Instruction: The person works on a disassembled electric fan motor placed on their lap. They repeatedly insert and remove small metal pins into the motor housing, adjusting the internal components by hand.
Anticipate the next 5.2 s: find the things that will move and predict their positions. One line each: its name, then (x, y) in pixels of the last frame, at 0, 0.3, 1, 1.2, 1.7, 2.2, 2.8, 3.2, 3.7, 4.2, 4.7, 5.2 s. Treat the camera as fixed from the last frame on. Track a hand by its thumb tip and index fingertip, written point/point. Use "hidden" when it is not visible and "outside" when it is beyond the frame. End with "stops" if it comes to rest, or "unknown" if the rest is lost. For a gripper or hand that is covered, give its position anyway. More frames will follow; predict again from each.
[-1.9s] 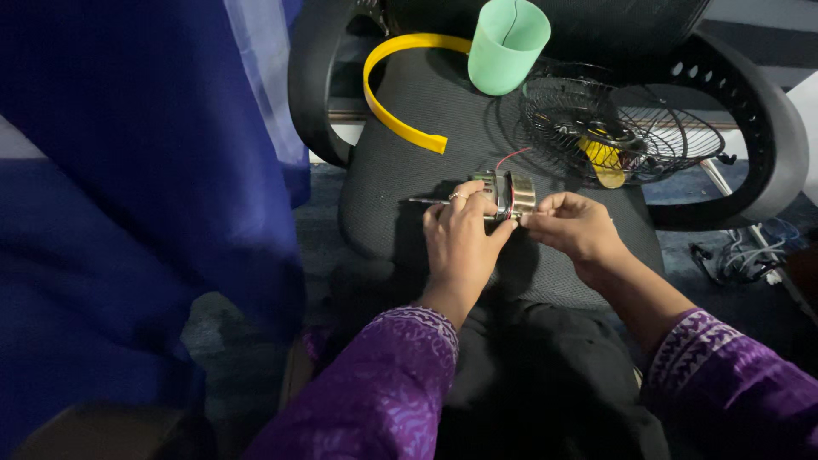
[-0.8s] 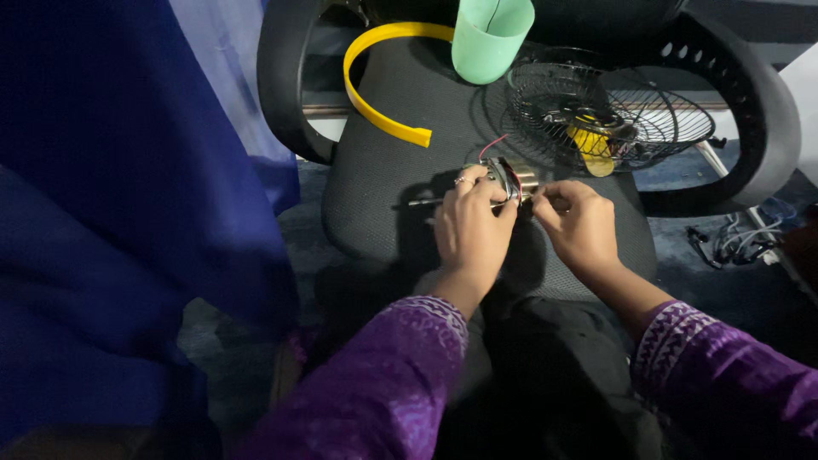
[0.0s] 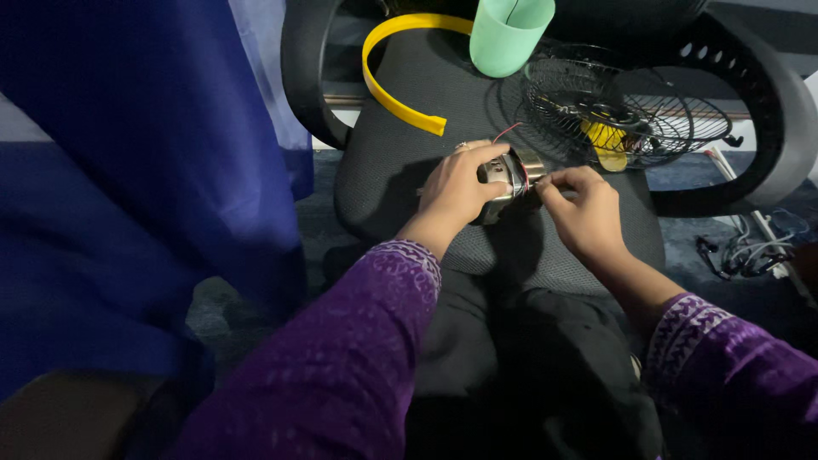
metal fan motor: (510, 176) (514, 186) (518, 185) (517, 186) (517, 190) (516, 186) (512, 188) (505, 194) stops
left hand: (508, 188)/(507, 145) (509, 192)/(525, 162) (507, 191)/(520, 166) (508, 192)/(519, 167) (508, 194)/(519, 171) (507, 192)/(514, 167) (490, 189)/(472, 159) (457, 155)/(448, 151) (464, 146)/(456, 142) (465, 158)/(457, 160) (462, 158)/(450, 163) (462, 152)/(447, 160)
right hand: (542, 182)/(548, 180) (544, 185)/(552, 183) (546, 186)/(544, 194) (544, 184)/(547, 190) (544, 191)/(559, 193) (544, 194)/(559, 189) (562, 189)/(567, 190) (616, 186)/(620, 192) (677, 206)/(696, 221) (682, 202)/(707, 219) (702, 231)/(719, 238) (710, 230)/(733, 259)

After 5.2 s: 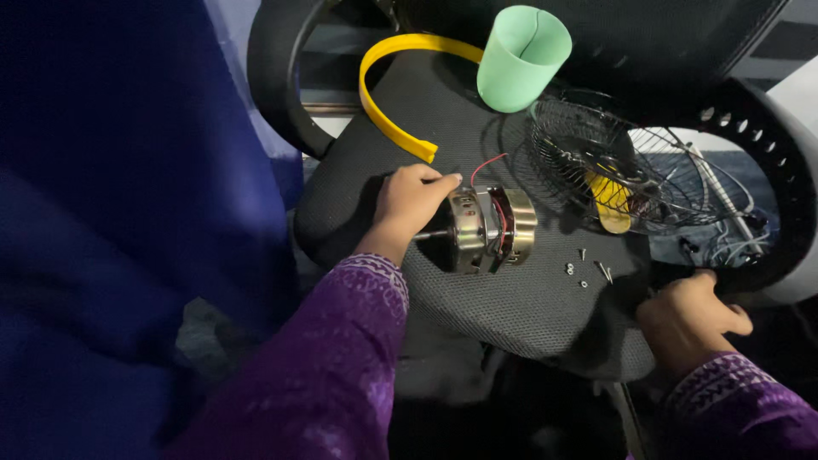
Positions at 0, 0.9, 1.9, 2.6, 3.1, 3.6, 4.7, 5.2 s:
left hand: (457, 179)/(442, 184) (453, 181)/(442, 193) (465, 180)/(447, 173) (508, 243)/(466, 177) (506, 236)/(463, 176) (517, 236)/(462, 183) (503, 197)/(485, 182) (491, 186)/(493, 186)
right hand: (720, 276)/(742, 309) (548, 234)/(539, 231) (544, 219)/(526, 211) (529, 222)/(526, 203) (529, 220)/(520, 192) (529, 206)/(516, 187) stops

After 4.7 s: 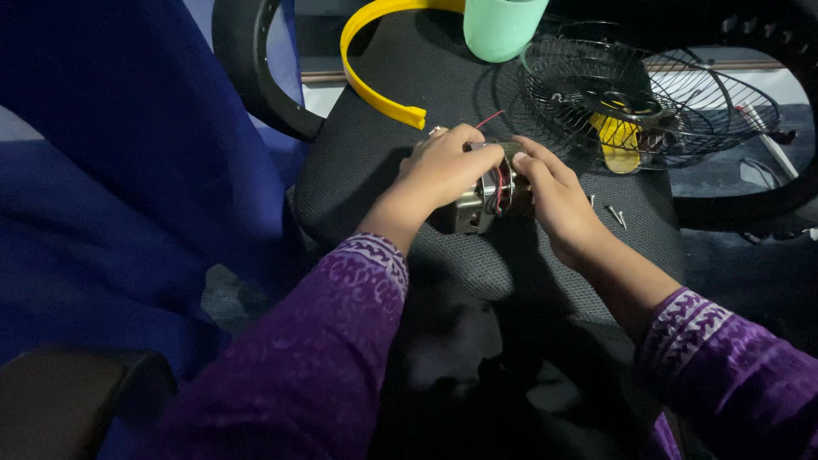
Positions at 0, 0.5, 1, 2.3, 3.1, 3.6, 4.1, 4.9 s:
left hand: (496, 154)/(479, 142) (484, 145)/(488, 145) (483, 147)/(487, 143) (469, 155)/(441, 149) (457, 145)/(460, 149) (455, 144)/(445, 147) (449, 147)/(433, 144) (465, 135)/(463, 151)

